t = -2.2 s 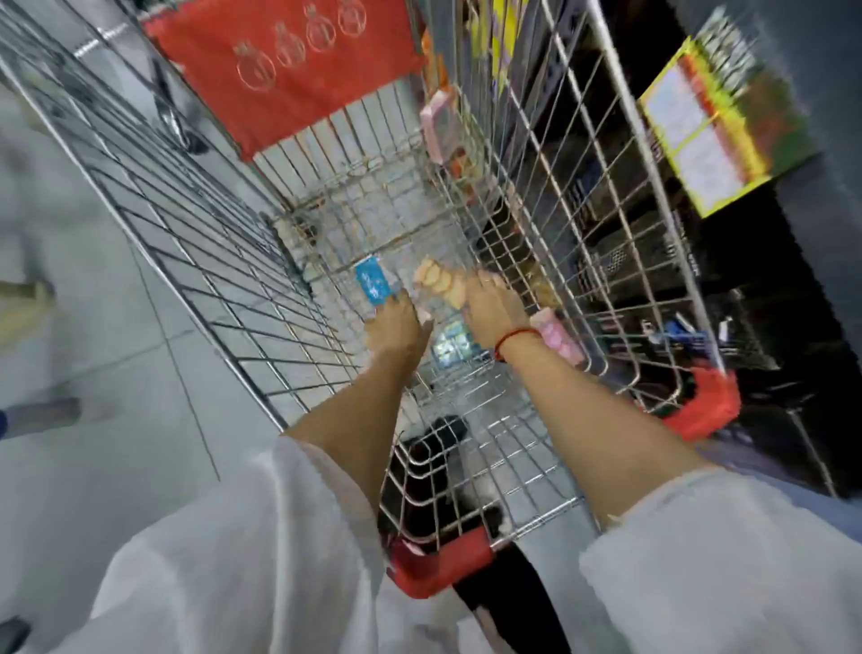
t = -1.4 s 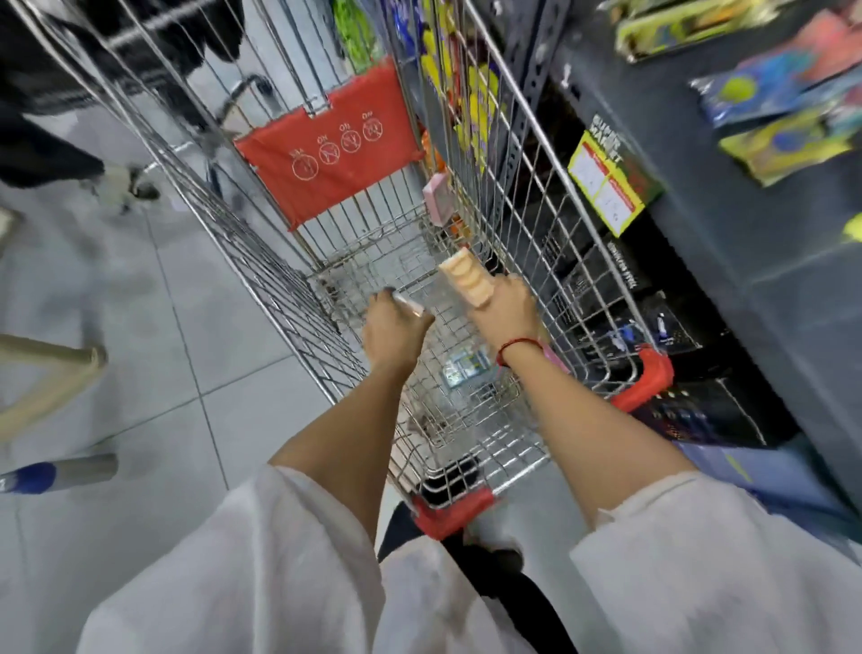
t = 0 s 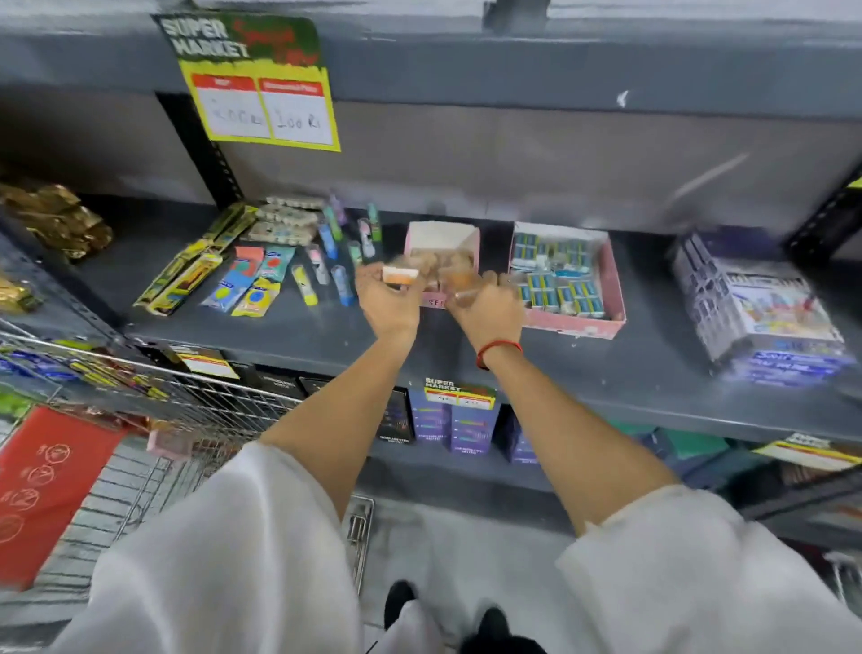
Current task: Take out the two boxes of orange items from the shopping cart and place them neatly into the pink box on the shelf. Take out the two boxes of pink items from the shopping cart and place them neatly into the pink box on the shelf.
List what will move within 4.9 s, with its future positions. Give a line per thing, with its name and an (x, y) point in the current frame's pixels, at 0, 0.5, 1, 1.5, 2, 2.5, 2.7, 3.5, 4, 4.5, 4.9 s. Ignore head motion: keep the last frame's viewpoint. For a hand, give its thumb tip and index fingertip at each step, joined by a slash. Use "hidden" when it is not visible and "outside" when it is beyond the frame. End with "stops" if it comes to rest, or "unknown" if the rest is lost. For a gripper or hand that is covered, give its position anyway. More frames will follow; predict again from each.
box of orange erasers: (403, 274) (426, 265) (427, 262) (428, 264) (431, 262) (424, 262) stops
box of orange erasers: (461, 282) (458, 266) (457, 266) (458, 262) (456, 265) (450, 260) (451, 263) stops
box of pink erasers: (311, 461) (311, 461) (311, 461) (311, 461) (311, 461) (311, 461) (311, 461) (311, 461) (311, 461) (311, 461) (269, 455)
left hand: (427, 271)/(392, 273) (435, 286)/(415, 256) (419, 282)/(420, 264) (428, 284)/(420, 256) (417, 281)/(418, 260) (355, 310)/(364, 289) (310, 325)/(316, 308) (130, 446)/(118, 418) (156, 485)/(130, 477) (161, 433)/(153, 438) (174, 442)/(161, 446)
right hand: (454, 295)/(479, 290) (473, 287)/(465, 272) (442, 297)/(451, 261) (447, 282)/(449, 252) (451, 282)/(450, 248) (446, 280)/(445, 249) (453, 279)/(444, 258) (168, 402)/(172, 390) (244, 481)/(242, 463) (293, 471)/(289, 458) (288, 480)/(280, 461)

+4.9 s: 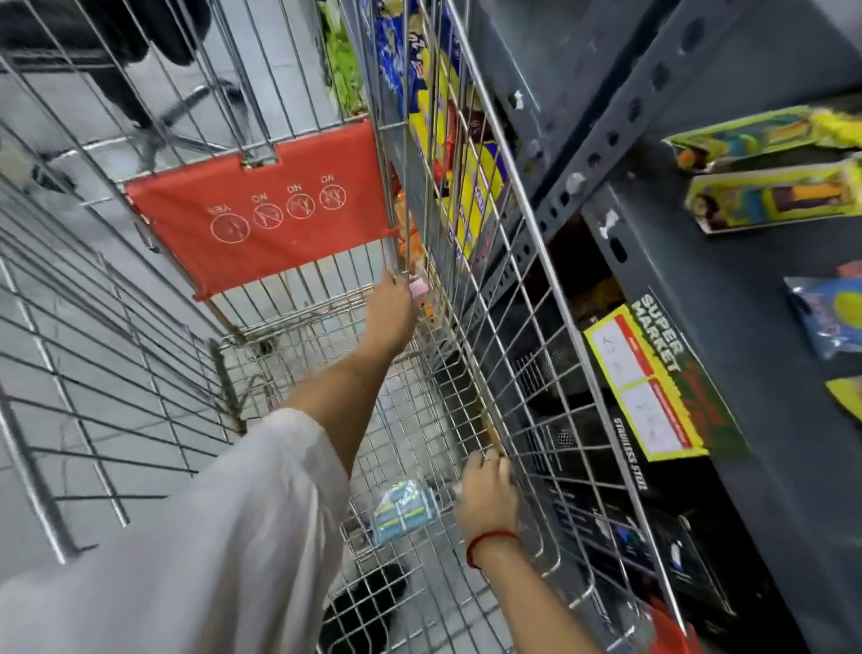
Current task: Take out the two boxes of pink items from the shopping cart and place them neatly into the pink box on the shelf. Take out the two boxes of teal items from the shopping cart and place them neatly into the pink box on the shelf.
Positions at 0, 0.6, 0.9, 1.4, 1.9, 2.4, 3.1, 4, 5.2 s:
box of pink erasers: (415, 287) (409, 373) (425, 403) outside outside outside outside stops
box of pink erasers: (504, 512) (476, 451) (607, 541) hidden hidden outside outside hidden hidden
teal striped eraser pack: (314, 443) (314, 443) (314, 443) (314, 443) (314, 443) (314, 443) (314, 443) (314, 443) (309, 414)
left hand: (415, 296)/(402, 281) (395, 415)/(396, 361) (421, 462)/(413, 385) unknown
right hand: (460, 483)/(473, 448) (449, 466)/(494, 424) (530, 524)/(602, 481) unknown

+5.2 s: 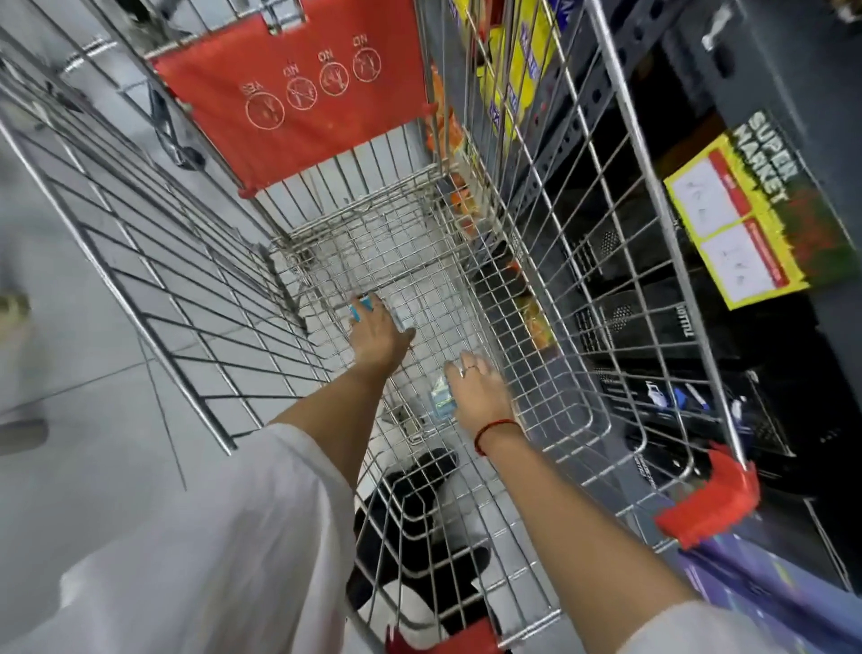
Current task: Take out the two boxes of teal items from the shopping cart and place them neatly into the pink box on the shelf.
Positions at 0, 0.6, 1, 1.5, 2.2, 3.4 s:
teal striped eraser pack: (364, 309) (361, 311) (418, 321) (537, 383) hidden outside
teal striped eraser pack: (443, 398) (456, 395) (497, 344) (642, 347) hidden outside
left hand: (414, 330)/(370, 294) (375, 324)/(368, 329) (413, 318)/(403, 318) (496, 331)/(497, 352) outside outside
right hand: (460, 402)/(448, 359) (465, 403)/(468, 384) (501, 361)/(508, 342) (629, 355)/(633, 331) outside outside

